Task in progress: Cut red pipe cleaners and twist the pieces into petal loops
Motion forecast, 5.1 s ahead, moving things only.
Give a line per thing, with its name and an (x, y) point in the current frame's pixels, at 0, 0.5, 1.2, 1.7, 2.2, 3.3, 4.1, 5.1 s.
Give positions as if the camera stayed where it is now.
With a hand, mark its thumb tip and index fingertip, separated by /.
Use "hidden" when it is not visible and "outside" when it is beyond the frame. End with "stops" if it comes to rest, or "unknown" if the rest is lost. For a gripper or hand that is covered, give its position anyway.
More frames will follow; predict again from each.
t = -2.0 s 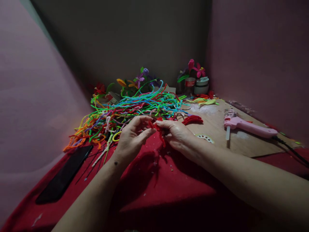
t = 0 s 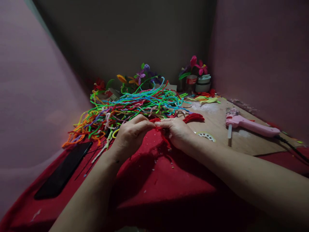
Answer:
red pipe cleaner petal: (158, 124) (156, 124) (156, 125) (156, 124) (155, 124) (161, 127) (157, 126) (151, 122)
left hand: (151, 128)/(158, 128) (149, 130)/(156, 130) (155, 126)/(151, 122) (159, 127)/(152, 133) (160, 131)/(154, 130) (158, 129)/(158, 131) (156, 127)/(156, 132) (149, 123)/(147, 125)
right hand: (156, 126)/(161, 128) (155, 127)/(159, 130) (154, 127)/(160, 129) (153, 128)/(161, 130) (154, 122)/(158, 127) (159, 121)/(161, 122) (157, 118)/(161, 120) (152, 134)/(154, 128)

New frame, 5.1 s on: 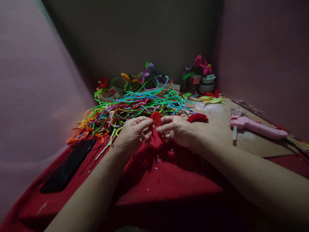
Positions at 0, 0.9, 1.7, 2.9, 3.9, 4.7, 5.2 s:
red pipe cleaner petal: (156, 121) (157, 118) (158, 118) (163, 123) (163, 124) (159, 117) (154, 121)
left hand: (154, 122)/(151, 124) (160, 125)/(157, 127) (160, 124)/(160, 122) (161, 135)/(157, 139) (153, 136)/(154, 141) (162, 126)/(161, 132) (152, 121)/(154, 117)
right hand: (156, 133)/(158, 127) (162, 114)/(164, 114) (159, 119)/(160, 120) (163, 115)/(167, 117) (164, 116)/(168, 118) (158, 118)/(155, 124) (152, 125)/(153, 137)

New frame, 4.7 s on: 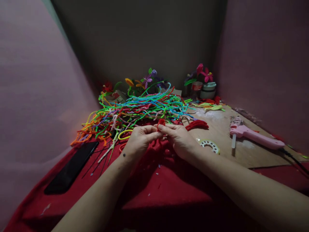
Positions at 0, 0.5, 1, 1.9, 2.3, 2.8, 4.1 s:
red pipe cleaner petal: (161, 124) (157, 127) (157, 131) (158, 133) (159, 131) (159, 132) (158, 137)
left hand: (165, 133)/(163, 138) (155, 127)/(157, 123) (155, 129)/(157, 132) (156, 132)/(159, 136) (157, 131)/(159, 131) (157, 131)/(159, 133) (159, 132)/(158, 134)
right hand: (161, 125)/(157, 130) (155, 131)/(156, 143) (155, 134)/(155, 145) (158, 139)/(158, 145) (156, 135)/(158, 143) (156, 137)/(158, 143) (157, 139)/(160, 143)

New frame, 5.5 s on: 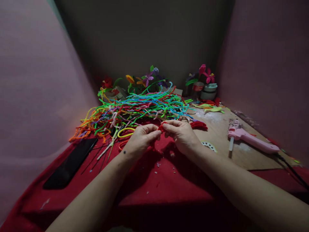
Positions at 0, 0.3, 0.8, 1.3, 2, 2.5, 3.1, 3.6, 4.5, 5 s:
left hand: (162, 132)/(160, 137) (163, 131)/(160, 133) (163, 131)/(159, 135) (165, 136)/(161, 140) (161, 134)/(161, 134) (156, 135)/(161, 137) (160, 132)/(159, 135) stops
right hand: (163, 126)/(163, 126) (162, 129)/(164, 133) (161, 131)/(164, 133) (163, 125)/(165, 133) (161, 127)/(165, 133) (159, 131)/(164, 136) (161, 128)/(163, 132) (163, 132)/(163, 134) (161, 136)/(163, 139) (162, 134)/(163, 135)

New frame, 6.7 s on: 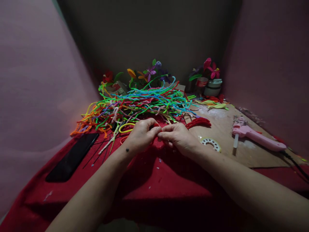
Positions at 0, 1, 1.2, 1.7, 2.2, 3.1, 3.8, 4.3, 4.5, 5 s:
red pipe cleaner petal: (158, 130) (161, 129) (161, 129) (161, 130) (158, 133) (159, 133) (159, 128) (160, 127) (161, 121) (161, 122)
left hand: (161, 128)/(160, 132) (160, 123)/(159, 129) (162, 124)/(159, 129) (161, 124)/(160, 130) (161, 127)/(160, 130) (160, 125)/(161, 130) (161, 126)/(159, 128) (162, 126)/(159, 128) (163, 127)/(161, 130) (162, 133)/(159, 139)
right hand: (159, 135)/(160, 140) (160, 135)/(163, 139) (160, 134)/(163, 139) (159, 134)/(163, 140) (158, 138)/(164, 143) (158, 139)/(163, 144) (158, 132)/(163, 138) (159, 133)/(162, 138) (162, 126)/(164, 133) (160, 129)/(162, 132)

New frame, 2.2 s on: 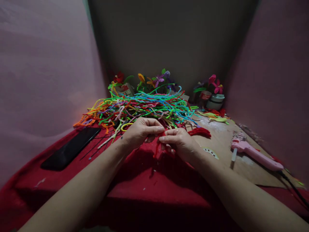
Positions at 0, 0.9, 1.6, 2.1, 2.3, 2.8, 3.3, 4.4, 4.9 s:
red pipe cleaner petal: (161, 135) (161, 135) (162, 130) (163, 130) (165, 124) (164, 125) (164, 126) (166, 128) (173, 124)
left hand: (164, 129)/(162, 133) (163, 127)/(163, 132) (165, 129)/(162, 131) (165, 129)/(162, 131) (166, 130)/(163, 133) (164, 136)/(160, 141) (165, 135)/(159, 141) (162, 119)/(161, 124) (170, 136)/(167, 138)
right hand: (160, 139)/(165, 145) (160, 140)/(163, 146) (160, 134)/(164, 141) (161, 135)/(163, 140) (165, 129)/(166, 136) (163, 132)/(164, 135) (164, 131)/(165, 136) (163, 132)/(168, 136) (170, 124)/(172, 126)

